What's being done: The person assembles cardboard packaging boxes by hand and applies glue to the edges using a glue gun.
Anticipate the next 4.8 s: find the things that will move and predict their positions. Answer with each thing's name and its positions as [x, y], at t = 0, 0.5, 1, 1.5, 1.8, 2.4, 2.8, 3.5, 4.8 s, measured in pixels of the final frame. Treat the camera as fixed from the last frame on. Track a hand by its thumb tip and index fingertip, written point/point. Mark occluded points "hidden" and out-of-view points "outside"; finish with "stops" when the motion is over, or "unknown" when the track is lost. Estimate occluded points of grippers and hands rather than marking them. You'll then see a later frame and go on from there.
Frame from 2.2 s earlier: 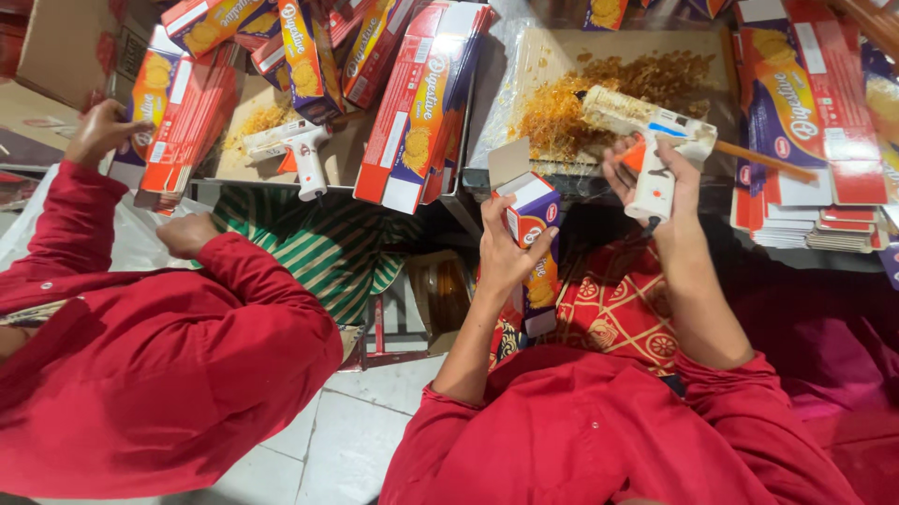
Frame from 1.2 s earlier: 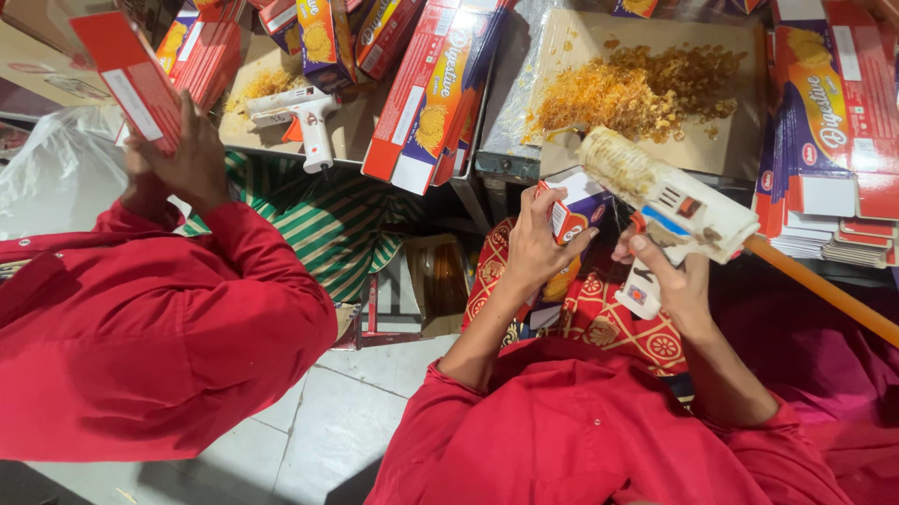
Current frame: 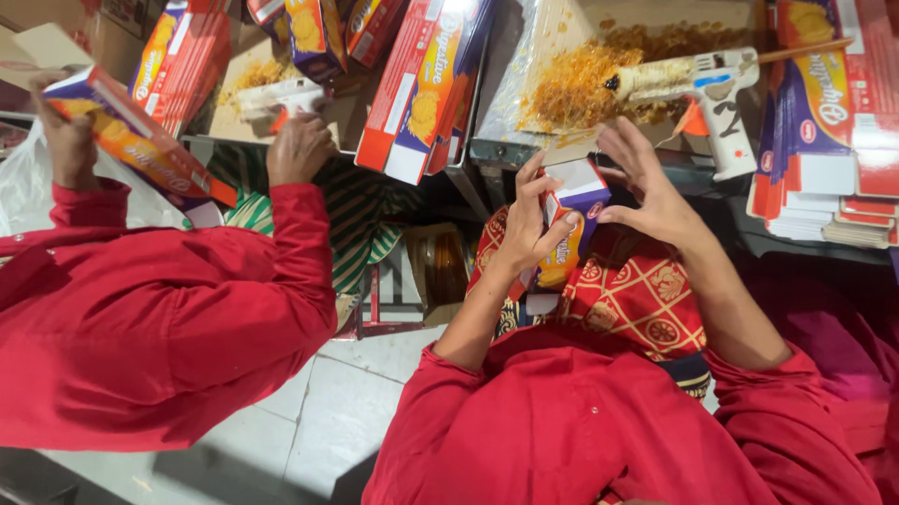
white hot glue gun with blue label: [697, 83] [697, 83] [697, 83] [697, 83] [697, 83] [697, 83] [697, 83] [697, 83] [663, 112]
red and purple Digestive biscuit carton: [420, 77] [420, 77] [420, 77] [485, 82] [612, 184] [619, 268] [585, 275] [605, 242] [524, 225]
left hand: [574, 214]/[554, 181] [586, 217]/[571, 184] [423, 67]/[369, 42] [447, 153]/[441, 112] [548, 224]/[553, 193] [568, 328]/[596, 244] [572, 300]/[581, 221] [610, 270]/[587, 223] [550, 222]/[504, 189]
right hand: [598, 218]/[623, 121] [581, 222]/[592, 177] outside [743, 158]/[767, 120] [680, 125]/[719, 63] [644, 290]/[632, 277] [660, 322]/[642, 300] [618, 242]/[594, 216] [685, 122]/[647, 112]

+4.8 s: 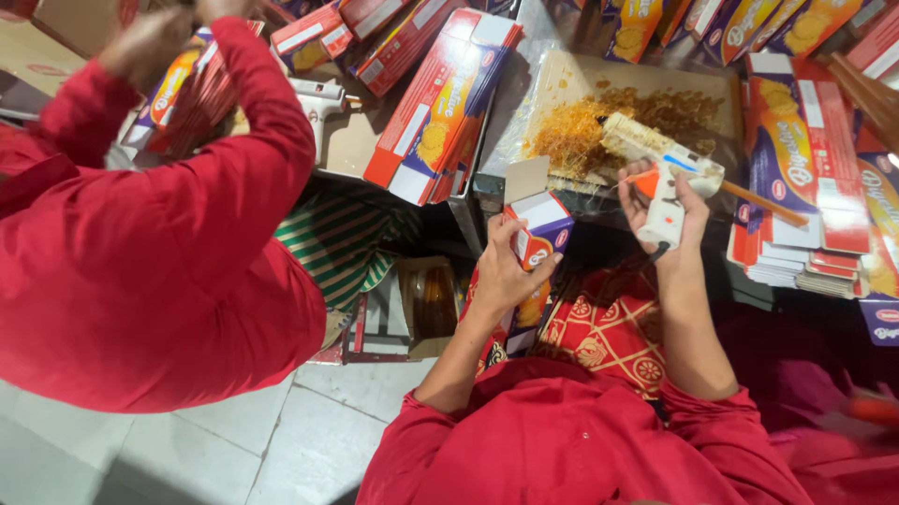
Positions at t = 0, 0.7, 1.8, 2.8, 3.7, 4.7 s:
white hot glue gun with blue label: [664, 163] [660, 242] [696, 139] [685, 123] stops
red and purple Digestive biscuit carton: [534, 252] [565, 250] [559, 253] [558, 261] [881, 98] hidden
red and purple Digestive biscuit carton: [441, 105] [441, 105] [441, 105] [441, 105] [441, 105] [443, 68]
left hand: [555, 253]/[516, 218] [589, 255]/[565, 215] [567, 248]/[545, 216] [568, 252]/[545, 216] [507, 170]/[486, 135] [434, 114]/[407, 109]
right hand: [684, 174]/[649, 162] [632, 278]/[627, 256] [715, 150]/[738, 145] [577, 253]/[571, 231] [831, 239]/outside [643, 231]/[641, 214]

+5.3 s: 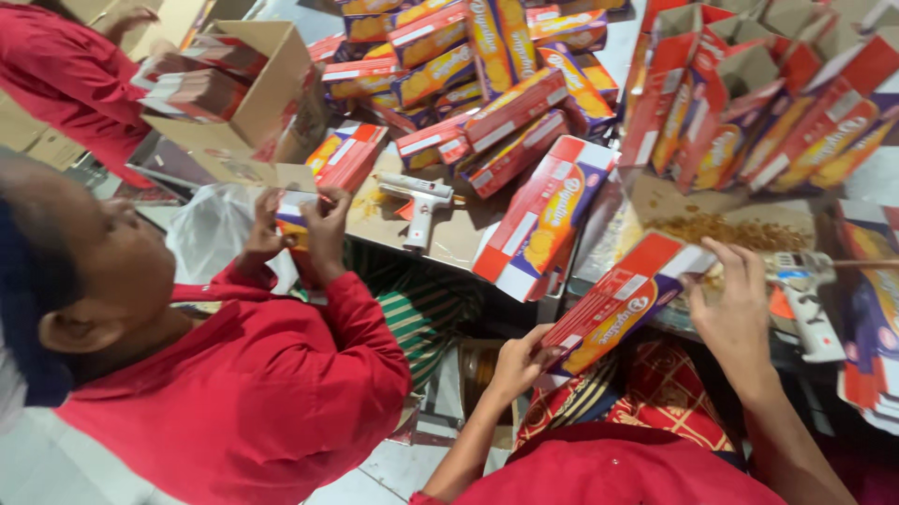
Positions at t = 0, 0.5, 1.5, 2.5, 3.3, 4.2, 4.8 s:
red and purple Digestive biscuit carton: [618, 309] [600, 326] [614, 316] [641, 362] [663, 387] [636, 327] [653, 335]
left hand: [558, 351]/[558, 327] [535, 355]/[537, 331] [593, 349]/[598, 320] outside [631, 418]/[648, 344] [662, 348]/[612, 282] [665, 372]/[639, 325]
right hand: [687, 278]/[708, 241] [648, 314]/[643, 303] [659, 327]/[666, 319] [692, 378]/[663, 364] [719, 455]/[728, 427] [682, 330]/[697, 297] [682, 333]/[670, 311]

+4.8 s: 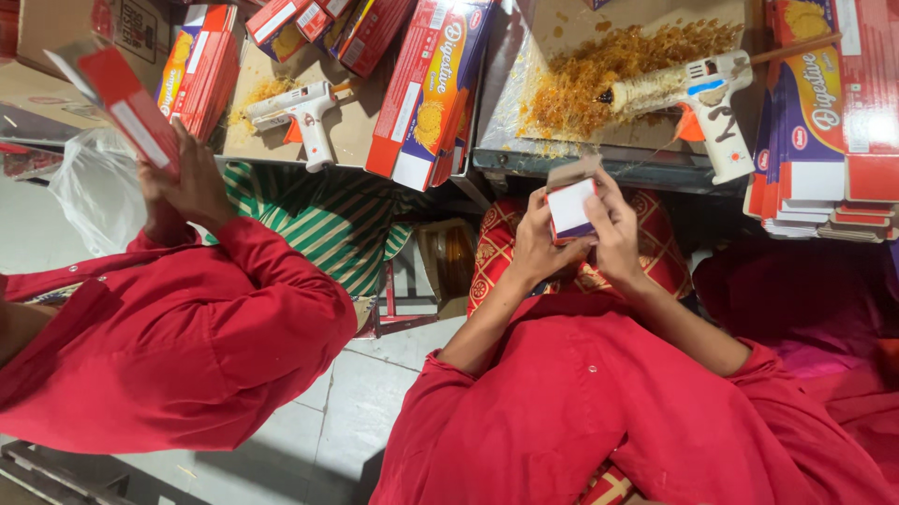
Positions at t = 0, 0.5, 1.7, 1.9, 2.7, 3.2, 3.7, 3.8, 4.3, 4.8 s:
white hot glue gun with blue label: [691, 87] [691, 87] [621, 206] [618, 203] [669, 115] [695, 92] stops
red and purple Digestive biscuit carton: [573, 208] [545, 207] [544, 206] [548, 207] [543, 218] [551, 215] [595, 207] [752, 140] hidden hidden
red and purple Digestive biscuit carton: [428, 87] [428, 87] [428, 87] [428, 87] [428, 87] [428, 87] [428, 87] [428, 87] [431, 76] [553, 139]
left hand: [593, 240]/[557, 201] [573, 217]/[531, 182] [567, 212]/[525, 179] [572, 214]/[532, 179] [544, 210]/[521, 180] [559, 212]/[529, 185] [514, 199]/[502, 153] [473, 154]/[447, 127] [408, 105]/[371, 92] [498, 207]/[493, 174]
right hand: [600, 199]/[587, 177] [680, 149]/[705, 124] [605, 245]/[600, 227] [607, 239]/[603, 223] [694, 115]/[660, 128] [572, 207]/[568, 162] [612, 225]/[638, 172] [695, 225]/[730, 168] [805, 140]/[844, 108] [615, 82]/[648, 11]

